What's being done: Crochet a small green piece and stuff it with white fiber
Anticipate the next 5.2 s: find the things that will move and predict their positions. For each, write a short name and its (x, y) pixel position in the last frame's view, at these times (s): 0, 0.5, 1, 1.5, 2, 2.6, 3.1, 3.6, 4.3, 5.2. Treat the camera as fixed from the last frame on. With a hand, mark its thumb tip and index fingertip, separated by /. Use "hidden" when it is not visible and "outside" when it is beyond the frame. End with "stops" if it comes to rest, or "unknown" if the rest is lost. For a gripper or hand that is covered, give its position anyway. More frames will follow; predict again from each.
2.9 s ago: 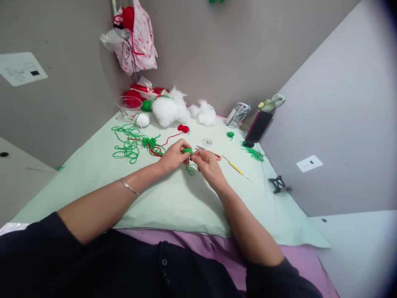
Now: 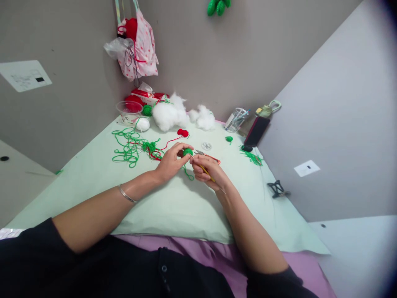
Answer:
small green crochet piece: (187, 152) (189, 152) (191, 156) (180, 143) (188, 152) (180, 149) (173, 143) (170, 143) (191, 162) (189, 154)
yellow-handled crochet hook: (207, 172) (206, 173) (199, 182) (216, 181) hidden hidden (202, 160) stops
green working yarn: (188, 174) (188, 174) (188, 174) (186, 168) (188, 171) (188, 168) (204, 172) (210, 187) (183, 187) (182, 186)
left hand: (190, 155)/(193, 150) (191, 154)/(195, 151) (190, 158)/(195, 156) (182, 143)/(180, 140) (193, 152)/(191, 150) (182, 153)/(186, 150) (179, 139)/(179, 137) (176, 137)/(176, 135) (195, 163)/(196, 163) (193, 154)/(192, 153)
right hand: (193, 158)/(192, 163) (194, 155)/(194, 162) (190, 164)/(190, 169) (201, 164)/(196, 168) (194, 157)/(194, 151) (188, 164)/(186, 170) (225, 189)/(211, 196) (248, 231)/(237, 235) (198, 159)/(197, 160) (212, 165)/(210, 165)

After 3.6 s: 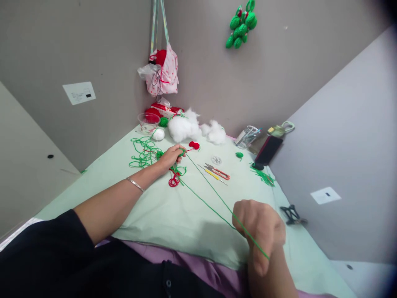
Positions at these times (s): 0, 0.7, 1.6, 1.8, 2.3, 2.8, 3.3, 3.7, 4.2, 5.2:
small green crochet piece: (182, 154) (202, 175) (201, 167) (198, 161) (208, 171) (212, 192) (207, 194) (204, 191) (204, 190) (210, 196)
yellow-handled crochet hook: (212, 175) (212, 175) (212, 175) (213, 174) (248, 168) (263, 200) (256, 205) (257, 207) (257, 208) (253, 207)
green working yarn: (223, 204) (195, 200) (194, 199) (195, 197) (199, 195) (205, 205) (206, 204) (206, 203) (207, 203) (218, 191)
left hand: (189, 149)/(189, 147) (206, 176)/(207, 176) (205, 168)/(204, 166) (203, 161)/(201, 159) (213, 167)/(214, 168) (217, 186)/(217, 188) (211, 189)/(211, 191) (211, 190)/(210, 189) (211, 191)/(211, 189) (216, 196)/(212, 194)
right hand: (262, 255)/(248, 259) (209, 173)/(208, 174) (222, 180)/(220, 179) (220, 184)/(216, 183) (231, 175)/(233, 173) (236, 196)/(237, 195) (230, 196)/(225, 195) (230, 200)/(225, 198) (229, 200)/(224, 199) (227, 199)/(225, 194)

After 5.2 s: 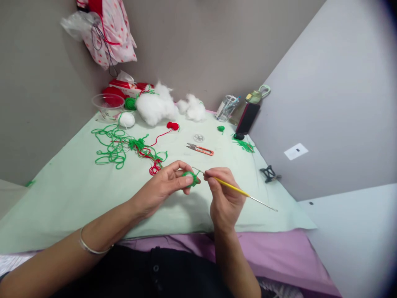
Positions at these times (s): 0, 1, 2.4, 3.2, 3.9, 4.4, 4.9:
small green crochet piece: (191, 178) (200, 181) (202, 169) (198, 175) (195, 179) (196, 185) (193, 186)
yellow-handled crochet hook: (232, 187) (228, 187) (227, 181) (230, 188) (234, 188) (239, 179) (246, 184)
green working yarn: (198, 172) (173, 175) (180, 156) (185, 156) (184, 156) (190, 161) (191, 164)
left hand: (197, 178)/(194, 175) (205, 184)/(201, 197) (200, 179)/(202, 152) (201, 181)/(202, 160) (200, 185)/(193, 147) (196, 192)/(201, 153) (190, 192)/(203, 160)
right hand: (209, 177)/(206, 173) (207, 174)/(202, 169) (208, 166)/(208, 163) (209, 173)/(206, 164) (213, 178)/(211, 174) (228, 176)/(219, 177) (224, 182)/(214, 181)

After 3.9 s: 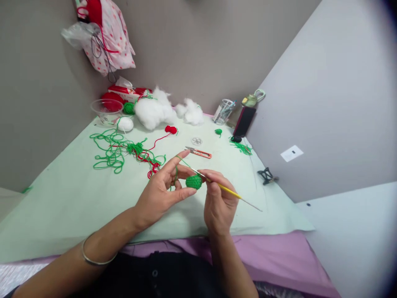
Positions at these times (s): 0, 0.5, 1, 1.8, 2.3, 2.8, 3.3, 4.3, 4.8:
small green crochet piece: (194, 182) (194, 188) (191, 190) (194, 187) (194, 188) (194, 189) (190, 189) (193, 193) (187, 190)
yellow-handled crochet hook: (228, 190) (234, 180) (242, 184) (227, 226) (222, 227) (211, 233) (241, 202) (230, 205) (239, 198)
green working yarn: (182, 160) (188, 164) (189, 168) (186, 168) (186, 171) (184, 171) (186, 170) (189, 175) (187, 175)
left hand: (198, 188)/(191, 151) (194, 195)/(199, 156) (188, 196)/(200, 164) (195, 187)/(193, 158) (195, 192)/(192, 162) (197, 193)/(191, 162) (195, 193)/(196, 162) (194, 195)/(201, 171) (187, 187)/(200, 172)
right hand: (210, 181)/(208, 177) (225, 179)/(216, 180) (222, 185)/(211, 184) (206, 196)/(201, 192) (203, 197)/(198, 192) (201, 199)/(195, 195) (220, 194)/(215, 189) (206, 193)/(200, 186) (223, 191)/(217, 187)

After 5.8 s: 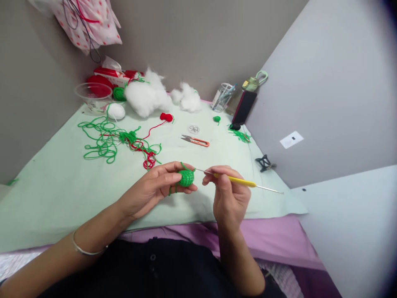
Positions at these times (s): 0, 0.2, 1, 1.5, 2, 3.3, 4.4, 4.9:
small green crochet piece: (185, 178) (185, 179) (184, 179) (188, 184) (187, 185) (183, 180) (186, 185) (188, 186)
yellow-handled crochet hook: (238, 180) (243, 181) (238, 182) (232, 183) (236, 173) (239, 192) (229, 172) (224, 182)
left hand: (186, 174)/(195, 170) (185, 173)/(195, 172) (184, 172)/(194, 173) (195, 193)/(199, 161) (191, 192)/(200, 166) (191, 185)/(195, 157) (186, 183)/(200, 171) (195, 195)/(203, 164)
right hand: (222, 174)/(214, 170) (227, 174)/(218, 171) (221, 176)/(212, 174) (214, 178)/(204, 176) (221, 174)/(209, 177) (215, 183)/(207, 179) (219, 171)/(211, 176) (205, 182)/(197, 178)

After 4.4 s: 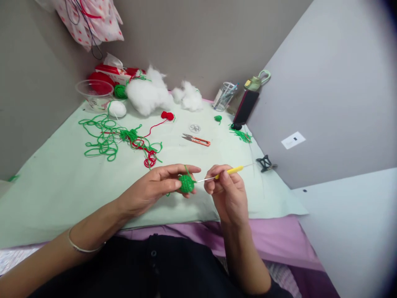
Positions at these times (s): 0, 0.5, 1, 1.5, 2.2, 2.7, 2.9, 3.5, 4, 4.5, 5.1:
yellow-handled crochet hook: (230, 171) (225, 181) (231, 172) (228, 185) (208, 229) (235, 197) (239, 194) (229, 182) (232, 182) (231, 180) (226, 173)
left hand: (186, 182)/(200, 170) (196, 194)/(204, 163) (194, 195)/(201, 164) (190, 190)/(198, 171) (190, 177)/(198, 165) (192, 186)/(196, 160) (190, 187)/(196, 161) (187, 180)/(197, 165) (187, 176)/(198, 156) (187, 186)/(194, 156) (184, 181)/(198, 163)
right hand: (220, 171)/(211, 175) (205, 182)/(198, 177) (214, 175)/(206, 175) (202, 186)/(192, 184) (195, 193)/(185, 194) (212, 190)/(206, 185) (214, 187)/(207, 186) (214, 181)/(208, 181) (212, 180)/(206, 177) (211, 178)/(205, 176) (216, 171)/(209, 174)

